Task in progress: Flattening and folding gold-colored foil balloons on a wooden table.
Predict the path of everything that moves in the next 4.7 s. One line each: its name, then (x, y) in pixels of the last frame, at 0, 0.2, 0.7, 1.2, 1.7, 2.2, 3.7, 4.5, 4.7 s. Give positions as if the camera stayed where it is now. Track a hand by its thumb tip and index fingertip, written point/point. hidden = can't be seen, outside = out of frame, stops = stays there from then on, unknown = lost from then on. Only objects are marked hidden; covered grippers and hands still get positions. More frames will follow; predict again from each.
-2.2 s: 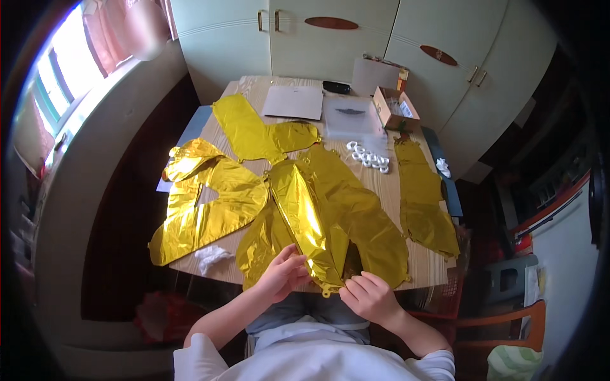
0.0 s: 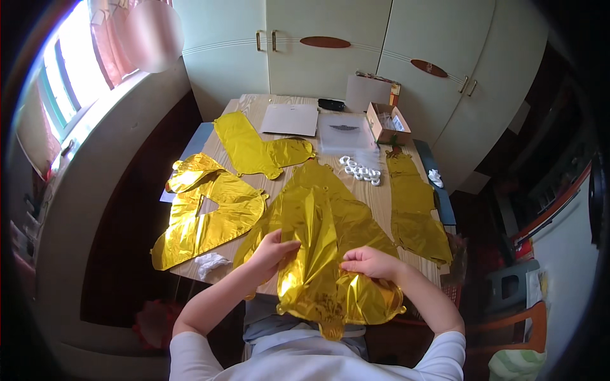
gold foil balloon (narrow, partly folded): (322, 267) (328, 250) (332, 246) (335, 242) (336, 244) (331, 241) (339, 244) (334, 244) (333, 242)
left hand: (299, 243)/(302, 236) (305, 225)/(306, 219) (310, 231)/(307, 209) (319, 238)/(319, 212) (320, 242)/(318, 215) (311, 222)/(297, 198) unknown
right hand: (339, 265)/(340, 272) (352, 250)/(355, 255) (358, 245)/(364, 245) (358, 247)/(362, 246) (357, 227)/(359, 224) (340, 195)/(338, 194) (373, 310)/(373, 283) (369, 303)/(368, 300) (368, 303)/(367, 300)

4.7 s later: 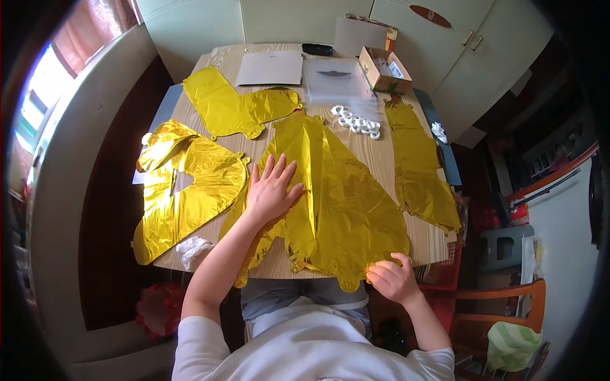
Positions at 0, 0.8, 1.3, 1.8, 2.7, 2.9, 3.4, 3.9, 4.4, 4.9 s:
gold foil balloon (narrow, partly folded): (329, 210) (327, 212) (325, 207) (322, 203) (321, 206) (322, 210) (326, 209) (327, 209) (329, 212) (319, 217)
right hand: (372, 277)/(371, 274) (363, 286)/(366, 279) (327, 140)/(333, 133) (310, 122)/(319, 111) (311, 122)/(317, 115) (317, 134)/(330, 120) (348, 182)/(359, 170) (357, 170)/(367, 161) (319, 194)/(317, 172) (306, 209)/(307, 179)

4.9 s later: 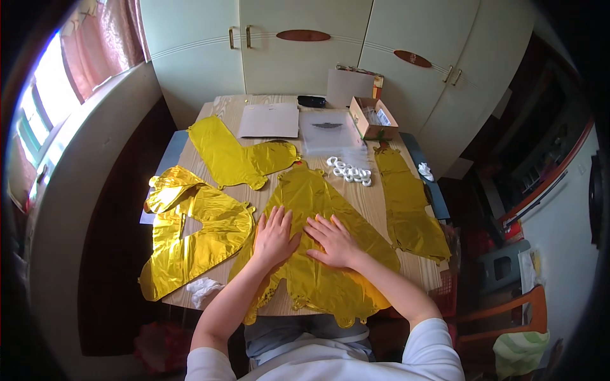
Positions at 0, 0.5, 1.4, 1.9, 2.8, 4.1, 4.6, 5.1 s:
gold foil balloon (narrow, partly folded): (319, 259) (319, 260) (320, 259) (325, 254) (325, 257) (327, 258) (331, 258) (335, 261)
left hand: (298, 234)/(289, 210) (293, 232)/(282, 207) (319, 236)/(311, 209) (319, 237)/(313, 209) (317, 237)/(312, 207) (331, 246)/(339, 228) stops
right hand: (308, 252)/(307, 225) (306, 253)/(306, 225) (315, 244)/(313, 222) (339, 220)/(348, 211) (340, 243)/(331, 228) (340, 252)/(333, 203) (376, 302)/(381, 276) (393, 311)/(391, 308)

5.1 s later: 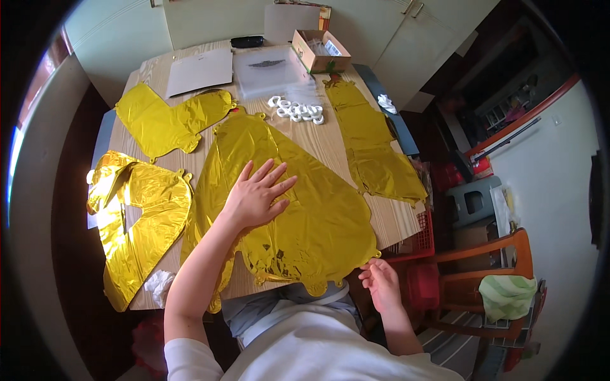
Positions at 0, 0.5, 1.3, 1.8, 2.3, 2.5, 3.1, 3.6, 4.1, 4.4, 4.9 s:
gold foil balloon (narrow, partly folded): (295, 217) (294, 217) (295, 219) (289, 214) (284, 222) (283, 221) (287, 221) (289, 221) (291, 220) (284, 223) (285, 221)
right hand: (371, 266)/(368, 262) (365, 255)/(367, 256) (358, 258)/(358, 264) (302, 280)/(301, 277) (294, 287)/(291, 284) (292, 290)/(289, 282) (306, 266)/(300, 225) (333, 300)/(314, 255) (366, 236)/(379, 234) (312, 269)/(316, 268) (274, 284)/(274, 281)

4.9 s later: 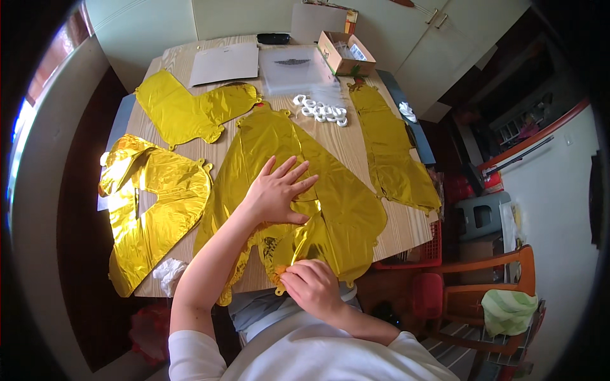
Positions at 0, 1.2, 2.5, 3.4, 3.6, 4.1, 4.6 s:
gold foil balloon (narrow, partly folded): (302, 219) (300, 225) (299, 222) (289, 223) (290, 223) (290, 225) (291, 232)
right hand: (286, 281)/(287, 277) (327, 248)/(320, 228) (369, 269)/(378, 269) (318, 288)/(318, 282) (332, 258)/(331, 240) (324, 269)/(322, 239) (325, 271)/(315, 216)

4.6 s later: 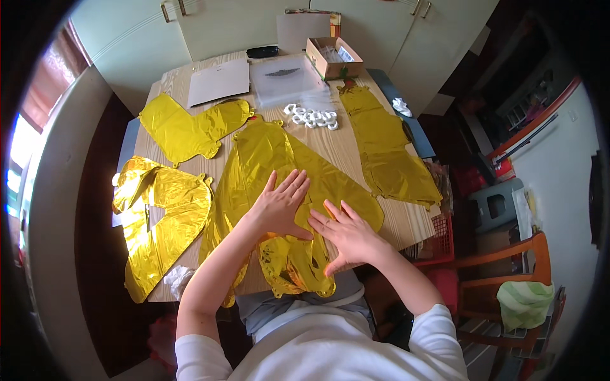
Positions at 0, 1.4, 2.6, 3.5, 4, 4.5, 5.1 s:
gold foil balloon (wide A shape): (324, 189) (324, 189) (332, 194) (296, 175) (278, 180) stops
right hand: (326, 271)/(312, 219) (326, 234)/(323, 205) (340, 253)/(337, 223) (327, 241)/(328, 224) (293, 252)/(288, 236) (335, 234)/(319, 226) (334, 237)/(323, 232)

